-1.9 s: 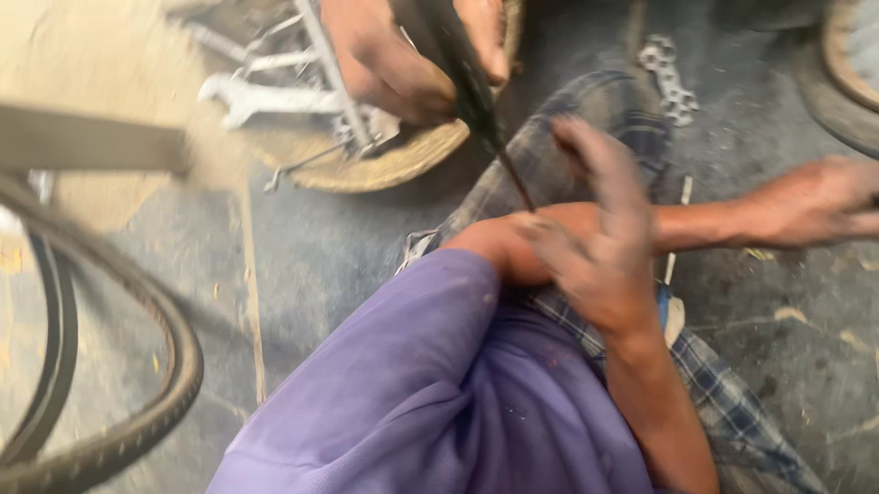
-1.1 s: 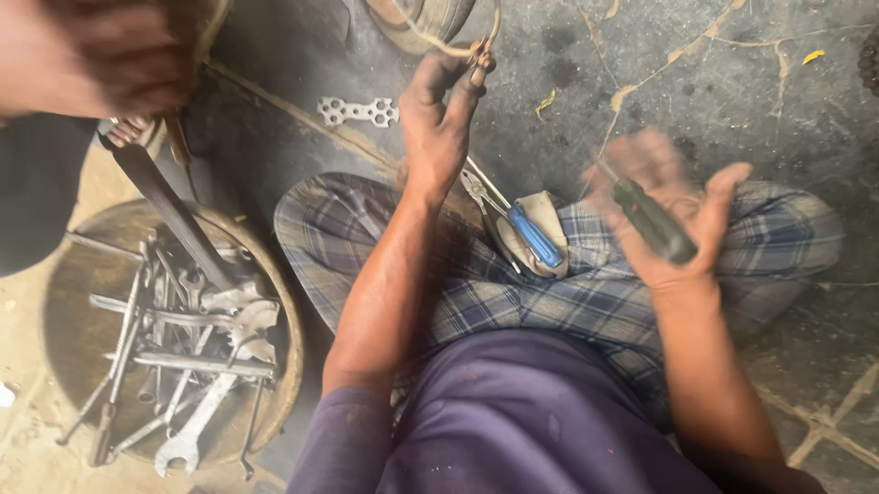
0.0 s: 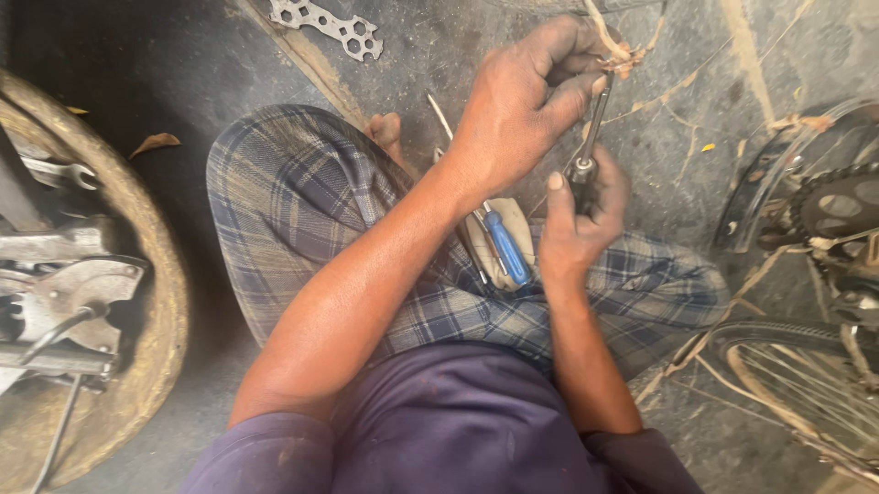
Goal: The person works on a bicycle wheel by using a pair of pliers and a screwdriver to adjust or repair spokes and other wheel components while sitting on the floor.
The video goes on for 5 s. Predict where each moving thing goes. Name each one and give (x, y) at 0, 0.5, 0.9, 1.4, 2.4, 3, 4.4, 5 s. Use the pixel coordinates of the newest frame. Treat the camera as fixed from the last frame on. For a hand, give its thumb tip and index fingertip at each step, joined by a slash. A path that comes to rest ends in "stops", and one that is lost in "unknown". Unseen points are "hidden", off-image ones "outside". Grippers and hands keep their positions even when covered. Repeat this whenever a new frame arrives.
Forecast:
green-handled screwdriver: (584, 162) (588, 174) (593, 180) (547, 195) (637, 173) (690, 105) hidden (782, 107)
bent metal wheel stay with rusty clamp: (621, 60) (631, 62) (601, 55) (584, 62) (570, 58) (555, 51) (575, 56) (565, 69)
left hand: (596, 81)/(596, 47) (619, 31)/(583, 72) (598, 10)/(570, 56) (580, 15)/(560, 45) (586, 85)/(589, 34) (561, 80)/(571, 23) (562, 94)/(586, 49) (556, 51)/(542, 65)
right hand: (554, 182)/(586, 149) (562, 179)/(588, 157) (577, 189)/(605, 149) (548, 202)/(533, 159) (632, 212)/(661, 153) (712, 134)/(728, 95) (617, 142)/(627, 124) outside

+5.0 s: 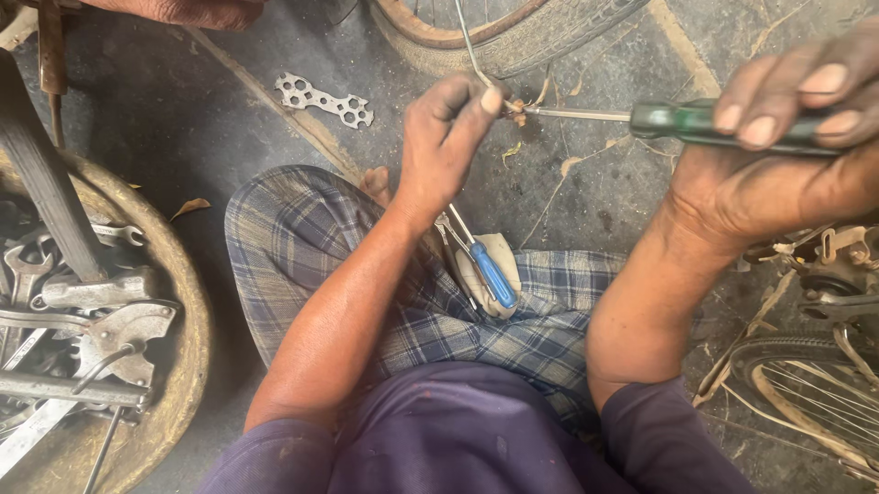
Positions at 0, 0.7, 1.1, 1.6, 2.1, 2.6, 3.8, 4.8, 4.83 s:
green-handled screwdriver: (659, 119) hidden hidden hidden hidden (593, 192) (552, 200) (500, 191) (493, 195)
bent metal wheel stay with rusty clamp: (515, 110) (464, 69) (458, 65) (534, 118) (505, 117) (507, 124) (516, 136) (537, 133) (535, 133)
left hand: (501, 96)/(499, 109) (480, 83)/(475, 96) (486, 94)/(481, 90) (503, 116)/(503, 115) (511, 138)/(495, 124) (513, 152)/(505, 135) (515, 160)/(503, 149) (525, 109)/(525, 124) (524, 108)/(524, 123)
right hand: outside/(823, 134) (604, 94)/(574, 106) (515, 125)/(518, 127) (409, 311)/(459, 307) (526, 202)/(532, 186) (637, 194)/(631, 192) (575, 234)/(570, 205) (510, 206)/(490, 198) (505, 208)/(482, 202)

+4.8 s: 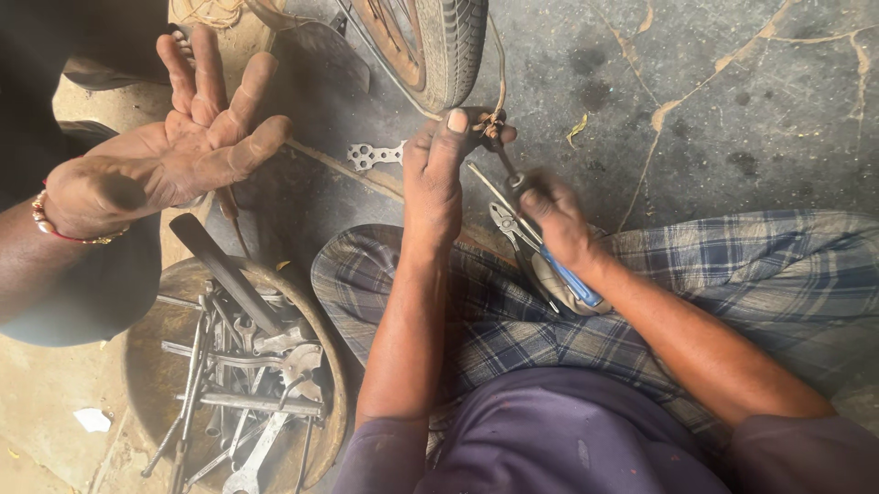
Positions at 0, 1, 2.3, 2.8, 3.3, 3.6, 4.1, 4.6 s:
green-handled screwdriver: (518, 182) (505, 165) (492, 154) (484, 152) (478, 144) (488, 150) (485, 147) (485, 140)
blue-handled screwdriver: (544, 250) (544, 250) (591, 174) (591, 165) stops
steel pliers: (518, 240) (518, 240) (518, 240) (548, 166) (875, 98) outside outside (677, 123)
bent metal wheel stay with rusty clamp: (490, 125) (464, 92) stops
left hand: (457, 114)/(491, 113) (537, 198)/(525, 150) (528, 145)/(514, 162) (515, 139)/(508, 158) (501, 141)/(495, 154) (507, 145)/(500, 152) (506, 139)/(500, 148) (506, 130)/(503, 145)
right hand: (528, 193)/(515, 191) (553, 165)/(524, 159) (591, 147)/(611, 120) (542, 176)/(538, 142) (599, 153)/(596, 70) (786, 69)/outside (745, 98)/(742, 29) (621, 105)/(647, 35)

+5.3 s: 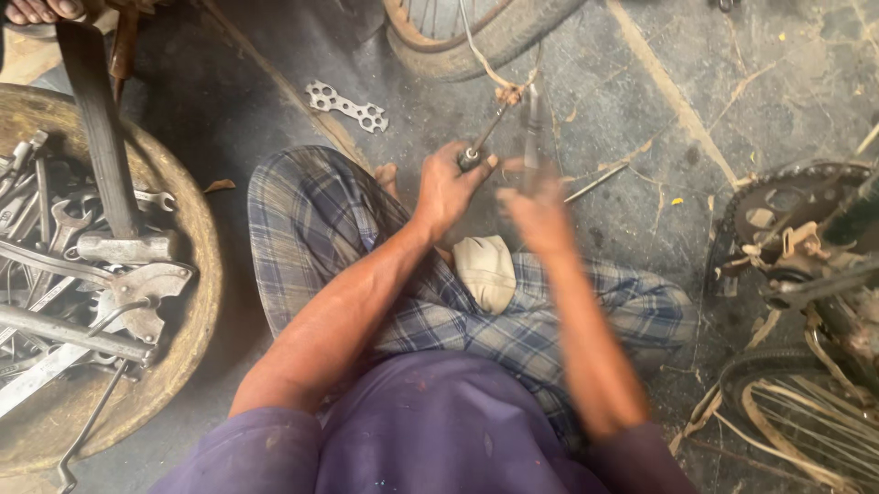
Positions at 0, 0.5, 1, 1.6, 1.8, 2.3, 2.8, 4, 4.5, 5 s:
green-handled screwdriver: (471, 155) (461, 156) (457, 149) (454, 142) (450, 149) (448, 151) (455, 161) (494, 205) (468, 185) (468, 185)
blue-handled screwdriver: (577, 193) (577, 193) (577, 193) (577, 193) (577, 193) (577, 193) (577, 193) (577, 193) (577, 193) (541, 213)
steel pliers: (532, 148) (558, 153) (603, 186) (816, 201) (542, 163) (525, 177) hidden (549, 214) (614, 224) (616, 188)
left hand: (492, 161)/(476, 161) (481, 160)/(469, 163) (482, 162)/(475, 156) (484, 158)/(473, 159) (483, 160)/(476, 160) (485, 156)/(476, 158) (493, 158)/(479, 155) (496, 199)/(487, 194) (531, 216)/(526, 211) (516, 242)/(519, 213)
right hand: (507, 195)/(518, 167) (579, 192)/(601, 160) (593, 191)/(610, 167) (625, 192)/(652, 165) (572, 184)/(593, 156) (572, 192)/(595, 162) (610, 168)/(635, 151) (539, 242)/(554, 244) (609, 212)/(595, 218) (605, 196)/(591, 188)

